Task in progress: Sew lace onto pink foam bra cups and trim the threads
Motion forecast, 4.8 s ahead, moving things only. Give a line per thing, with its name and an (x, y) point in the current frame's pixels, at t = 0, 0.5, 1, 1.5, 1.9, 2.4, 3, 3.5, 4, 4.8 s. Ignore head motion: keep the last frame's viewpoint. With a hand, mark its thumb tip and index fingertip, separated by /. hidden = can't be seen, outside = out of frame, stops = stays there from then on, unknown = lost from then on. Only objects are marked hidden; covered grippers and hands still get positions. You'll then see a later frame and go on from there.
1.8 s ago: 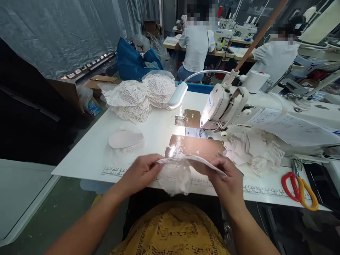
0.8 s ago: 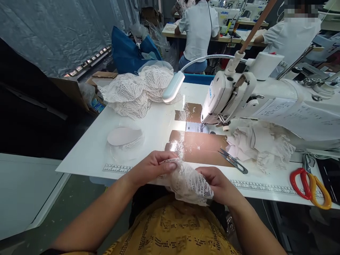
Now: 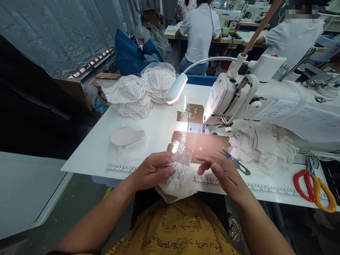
pink foam bra cup with white lace: (178, 181) (179, 181) (180, 181) (188, 176) (177, 179) (178, 173) (185, 172) (181, 121) (188, 130) (189, 127)
left hand: (175, 170)/(175, 177) (178, 178)/(174, 181) (167, 169)/(166, 171) (178, 193)/(177, 193) (177, 180)/(181, 164) (180, 166)/(182, 162) (191, 155)/(189, 162) (180, 122)/(177, 128) (204, 143)/(199, 148) (200, 134)/(203, 130)
right hand: (206, 164)/(193, 156) (187, 176)/(190, 177) (197, 173)/(201, 178) (203, 158)/(206, 164) (181, 172)/(183, 177) (186, 160)/(189, 168) (193, 156)/(197, 161) (218, 143)/(215, 145) (209, 146)/(204, 148) (210, 143)/(201, 135)

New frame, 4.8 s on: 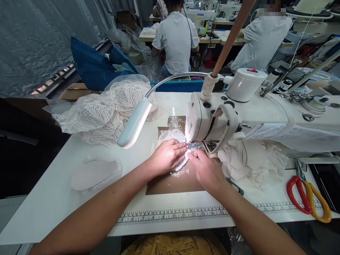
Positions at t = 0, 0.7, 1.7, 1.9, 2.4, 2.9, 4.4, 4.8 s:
pink foam bra cup with white lace: (173, 147) (168, 144) (178, 177) (175, 174) (176, 162) (174, 164) (172, 161) (172, 158)
left hand: (186, 156)/(189, 149) (172, 157)/(181, 152) (184, 164)/(189, 154) (181, 161)/(189, 150) (186, 170)/(184, 168) (182, 167)/(181, 170) (179, 171)/(189, 163) (178, 165)/(189, 158)
right hand: (198, 163)/(188, 154) (198, 164)/(187, 158) (197, 161)/(190, 157) (197, 161)/(190, 156) (203, 163)/(193, 158) (200, 171)/(191, 169) (205, 175)/(194, 173) (203, 170)/(192, 168)

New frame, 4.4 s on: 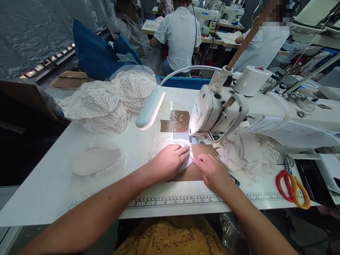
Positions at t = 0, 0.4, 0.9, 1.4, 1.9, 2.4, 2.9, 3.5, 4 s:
pink foam bra cup with white lace: (174, 152) (174, 149) (173, 137) (172, 135) (174, 140) (175, 158) (175, 160) (176, 152) (176, 144)
left hand: (181, 161)/(190, 154) (180, 156)/(190, 150) (181, 148)/(190, 145) (181, 143)/(189, 142) (180, 146)/(184, 141) (186, 157)/(184, 156) (186, 156)/(190, 152) (182, 153)/(190, 147) (183, 153)/(189, 151)
right hand: (205, 166)/(194, 164) (203, 162)/(193, 160) (200, 156)/(191, 150) (200, 153)/(190, 145) (201, 152)/(191, 146) (202, 153)/(193, 148) (200, 155)/(191, 152) (198, 153)/(190, 148) (200, 154)/(190, 149)

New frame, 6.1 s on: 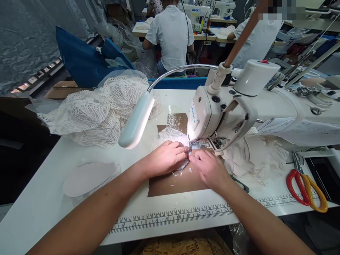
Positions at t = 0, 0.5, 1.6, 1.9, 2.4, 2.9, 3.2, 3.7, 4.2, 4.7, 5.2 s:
pink foam bra cup with white lace: (173, 144) (174, 146) (173, 143) (173, 142) (172, 139) (169, 132) (170, 137) (156, 131) stops
pink foam bra cup with white lace: (89, 179) (89, 179) (89, 179) (89, 179) (89, 179) (89, 179) (89, 179) (86, 181) (172, 203) (186, 173) (184, 174)
left hand: (185, 161)/(188, 159) (187, 159)/(190, 155) (186, 161)/(190, 159) (186, 162)/(189, 158) (186, 158)/(189, 154) (179, 147)/(183, 142) (172, 143)/(175, 138) (97, 167)/(89, 159) (171, 184)/(167, 180) (188, 160)/(188, 160) (188, 167)/(191, 153)
right hand: (202, 164)/(189, 158) (202, 162)/(190, 156) (201, 160)/(190, 155) (202, 159)/(191, 152) (200, 159)/(190, 151) (200, 159)/(190, 153) (198, 162)/(191, 156) (199, 163)/(193, 157) (203, 160)/(195, 159) (198, 165)/(197, 169) (195, 162)/(192, 155)

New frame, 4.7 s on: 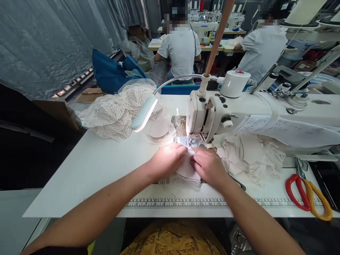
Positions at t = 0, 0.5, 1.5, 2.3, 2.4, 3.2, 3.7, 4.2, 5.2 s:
pink foam bra cup with white lace: (183, 167) (182, 168) (175, 164) (174, 159) (174, 158) (173, 156) stops
left hand: (185, 154)/(186, 155) (185, 161)/(189, 149) (184, 161)/(188, 156) (181, 154)/(188, 153) (179, 154)/(188, 155) stops
right hand: (194, 160)/(194, 164) (193, 157)/(191, 152) (198, 155)/(189, 153) (198, 156)/(188, 150) (197, 156)/(188, 151) (199, 156)/(190, 152) (199, 156)/(190, 151) stops

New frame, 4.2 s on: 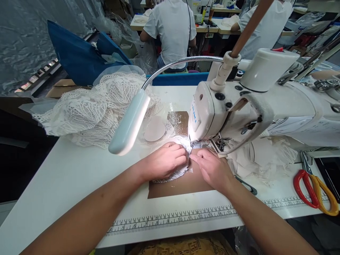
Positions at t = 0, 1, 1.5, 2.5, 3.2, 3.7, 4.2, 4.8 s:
pink foam bra cup with white lace: (172, 159) (173, 158) (174, 158) (177, 160) (176, 151) stops
left hand: (179, 162)/(183, 164) (179, 161)/(183, 164) (181, 162)/(191, 158) (184, 161)/(193, 152) (183, 154)/(188, 145) (178, 158)/(191, 155) (183, 160)/(192, 151) (185, 168)/(188, 166)
right hand: (202, 161)/(190, 157) (204, 160)/(190, 154) (204, 160)/(192, 157) (203, 157)/(192, 150) (202, 158)/(190, 150) (203, 163)/(190, 157) (204, 160)/(193, 153) (203, 164)/(192, 161)

